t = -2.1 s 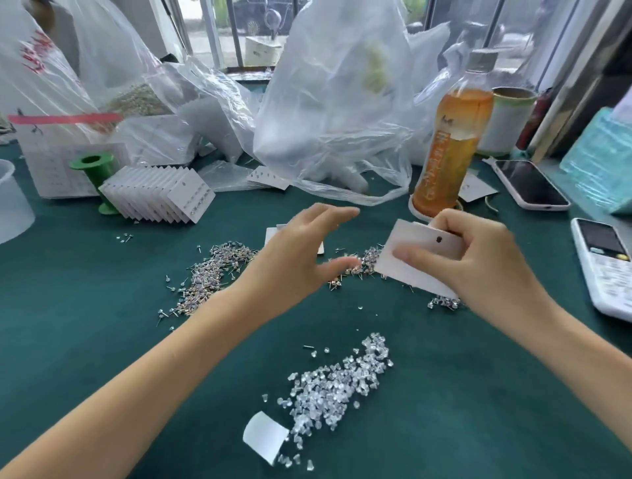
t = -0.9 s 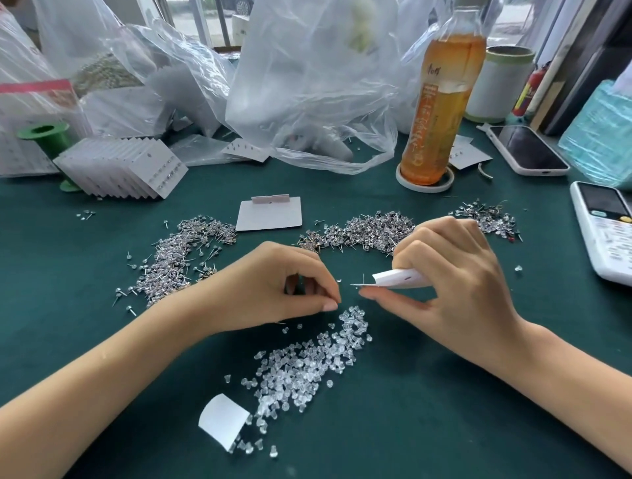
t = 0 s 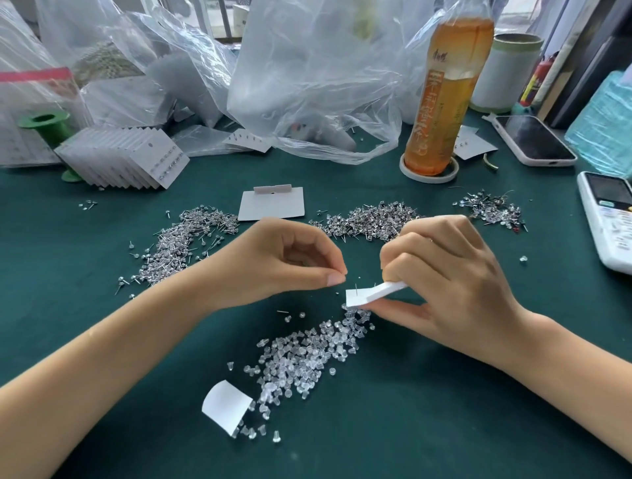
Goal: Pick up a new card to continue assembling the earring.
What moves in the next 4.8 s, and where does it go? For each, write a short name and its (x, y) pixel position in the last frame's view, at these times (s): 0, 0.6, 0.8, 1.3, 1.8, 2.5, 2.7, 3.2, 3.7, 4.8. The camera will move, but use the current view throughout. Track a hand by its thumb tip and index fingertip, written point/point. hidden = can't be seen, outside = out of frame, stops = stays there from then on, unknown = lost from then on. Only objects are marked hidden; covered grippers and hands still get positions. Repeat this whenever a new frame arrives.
white earring display card: (378, 292) (375, 298) (375, 299) (375, 299) (374, 299) (374, 298) (374, 300) (374, 298) (373, 298) (408, 258)
left hand: (341, 282)/(344, 277) (353, 294)/(360, 283) (353, 295)/(359, 282) (355, 290)/(360, 285) (354, 297)/(358, 290) (358, 288)/(362, 278) (356, 294)/(362, 281) (357, 290)/(363, 280) (358, 295)/(364, 284) (343, 306)/(347, 296)
right hand: (359, 278)/(395, 271) (361, 278)/(395, 276) (362, 278)/(394, 275) (362, 280)/(394, 276) (363, 280)/(393, 276) (365, 275)/(395, 279) (365, 280)/(396, 284) (368, 278)/(398, 281) (369, 276)/(400, 283) (383, 246)/(424, 246)

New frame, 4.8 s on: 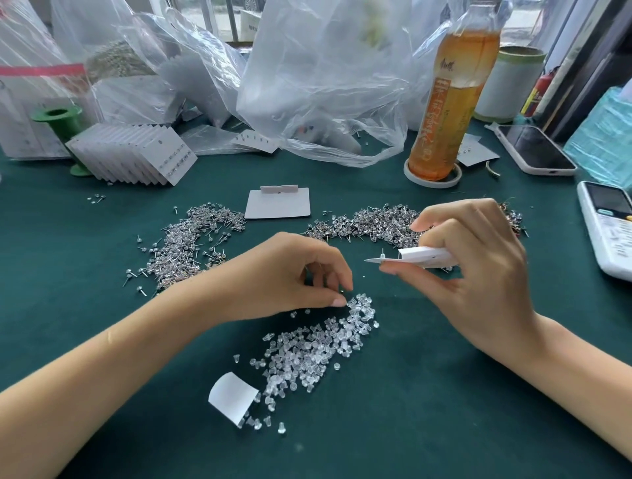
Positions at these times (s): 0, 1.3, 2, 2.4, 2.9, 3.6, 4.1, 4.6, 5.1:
white earring display card: (413, 258) (378, 296) (377, 297) (377, 297) (378, 299) (376, 300) (374, 308) (407, 259) (396, 222)
left hand: (347, 303)/(351, 293) (373, 278)/(373, 282) (375, 280)/(374, 287) (374, 286)/(375, 291) (374, 291)/(377, 296) (372, 290)/(373, 295) (364, 300)/(368, 305) (335, 260)/(367, 254) (354, 244)/(357, 251)
right hand: (388, 245)/(428, 246) (368, 279)/(395, 276) (367, 279)/(393, 275) (366, 280)/(394, 276) (366, 280)/(395, 276) (363, 279)/(394, 279) (362, 285)/(392, 282) (377, 249)/(414, 242) (401, 217)/(419, 185)

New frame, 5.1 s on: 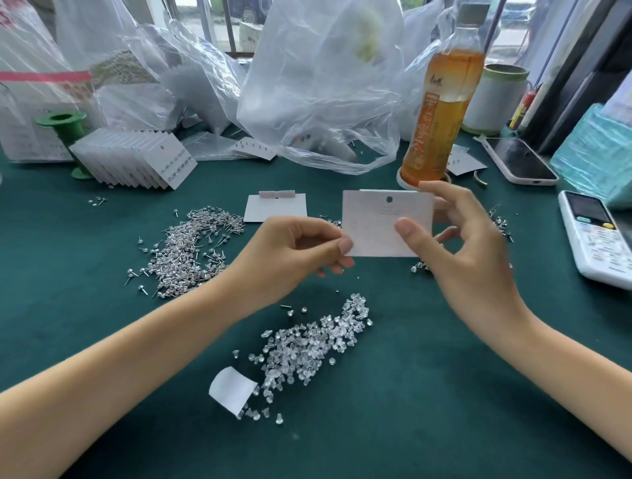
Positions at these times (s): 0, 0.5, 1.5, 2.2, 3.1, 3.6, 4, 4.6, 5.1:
white earring display card: (388, 224) (362, 234) (197, 222) (229, 253) (209, 230) (208, 228) (221, 243) (228, 252) (229, 252)
silver stud earring: hidden hidden (224, 271) (229, 244) (203, 229) (201, 227) (213, 241) (222, 250) (222, 250)
silver stud earring: hidden hidden hidden hidden hidden (223, 273) (235, 230) (231, 240) (234, 241)
left hand: (349, 245)/(352, 252) (356, 268)/(349, 177) (205, 248)/(183, 179) (237, 278)/(228, 201) (220, 254)/(201, 183) (219, 250)/(196, 184) (226, 267)/(215, 196) (229, 277)/(225, 202) (231, 275)/(225, 202)
right hand: (393, 219)/(410, 191) (376, 233)/(380, 228) (224, 271)/(221, 273) (239, 246)/(230, 249) (225, 262)/(231, 269) (225, 273)/(218, 275) (235, 232)/(233, 230) (232, 238)/(227, 235) (234, 238)/(234, 236)

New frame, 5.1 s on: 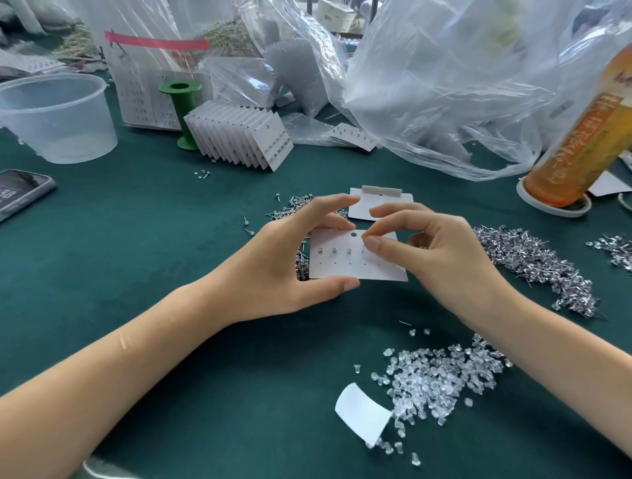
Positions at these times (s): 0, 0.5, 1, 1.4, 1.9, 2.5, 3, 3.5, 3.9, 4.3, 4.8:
white earring display card: (357, 255) (357, 250) (439, 269) (532, 277) (577, 271) (571, 273) (530, 321) (503, 349) (506, 351) (505, 351) (499, 349)
silver stud earring: (349, 252) (348, 247) (427, 265) hidden hidden hidden hidden hidden hidden hidden hidden
left hand: (358, 281)/(357, 199) (359, 278)/(356, 192) (439, 309)/(447, 193) (536, 325)/(568, 198) (470, 309)/(475, 307) (493, 324)/(497, 325) (477, 260)/(476, 265) (514, 314)/(511, 320) (512, 314)/(513, 321) (518, 316)/(512, 321) (517, 314)/(506, 317)
right hand: (362, 240)/(366, 239) (370, 238)/(373, 214) (454, 266)/(414, 275) (508, 294)/(500, 276) (575, 275)/(571, 254) (570, 273)/(565, 262) (533, 308)/(527, 305) (534, 318)/(510, 326) (545, 316)/(511, 324) (539, 320)/(515, 328) (528, 318)/(513, 328)

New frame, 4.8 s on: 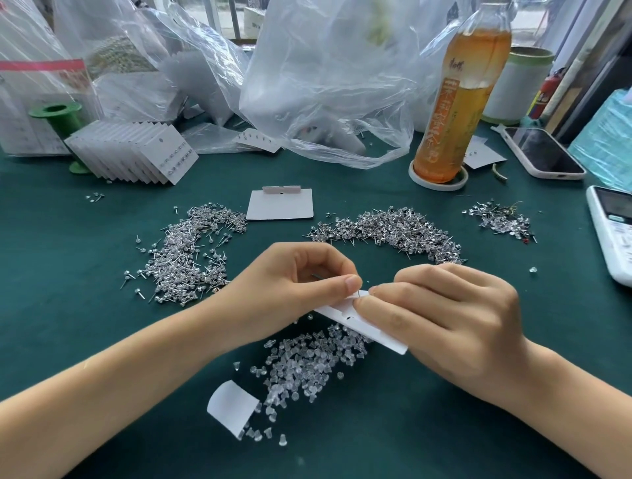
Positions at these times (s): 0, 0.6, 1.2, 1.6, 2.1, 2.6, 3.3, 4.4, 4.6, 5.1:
white earring display card: (358, 320) (357, 321) (357, 322) (357, 322) (357, 322) (356, 325) (353, 331) (354, 332) (353, 335) (355, 343)
left hand: (364, 285)/(359, 290) (360, 283)/(357, 292) (363, 288)/(360, 294) (365, 289)/(361, 292) (359, 285)/(357, 288) (359, 294)/(357, 299) (357, 303)/(356, 307) (355, 303)/(356, 309) (356, 305)/(355, 312) (355, 316)/(355, 317)
right hand: (378, 287)/(371, 299) (374, 289)/(368, 299) (380, 288)/(370, 299) (378, 288)/(369, 299) (380, 289)/(372, 302) (380, 289)/(369, 303) (376, 299)/(368, 309) (373, 298)/(360, 310) (372, 303)/(353, 311) (369, 305)/(354, 316)

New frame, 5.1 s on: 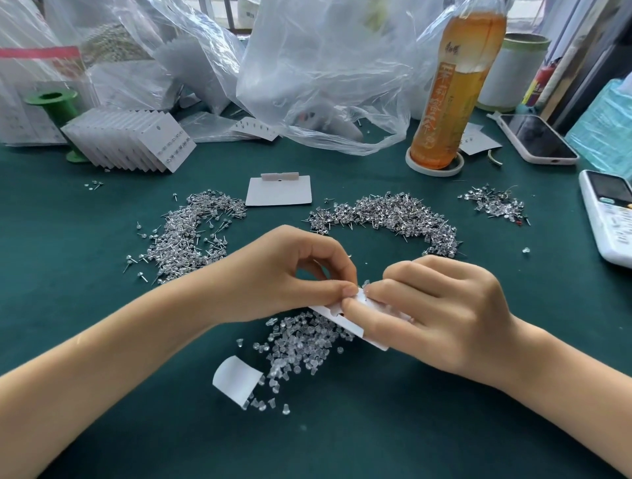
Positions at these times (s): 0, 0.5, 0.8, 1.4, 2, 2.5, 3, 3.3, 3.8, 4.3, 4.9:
white earring display card: (354, 319) (353, 317) (356, 287) (397, 235) (398, 233) (401, 230) (402, 234) (346, 310) (350, 320) stops
clear plastic earring back: hidden hidden hidden hidden (356, 294) (350, 281) (343, 261) (364, 262) (368, 291) hidden hidden
left hand: (354, 293)/(353, 294) (353, 290)/(351, 293) (354, 249)/(358, 269) (336, 236)/(340, 246) (359, 295)/(356, 294) (347, 286)/(346, 285) (340, 267)/(346, 261) (356, 268)/(362, 264) (367, 292)/(370, 293) (362, 289)/(366, 289) (365, 294)/(371, 292)
right hand: (367, 283)/(353, 293) (367, 283)/(350, 295) (363, 268)/(355, 274) (398, 233)/(390, 224) (398, 229)/(396, 220) (404, 226)/(398, 219) (393, 232)/(399, 224) (369, 278)/(358, 289) (372, 282)/(360, 294) (372, 280)/(360, 293) (372, 279)/(366, 298)

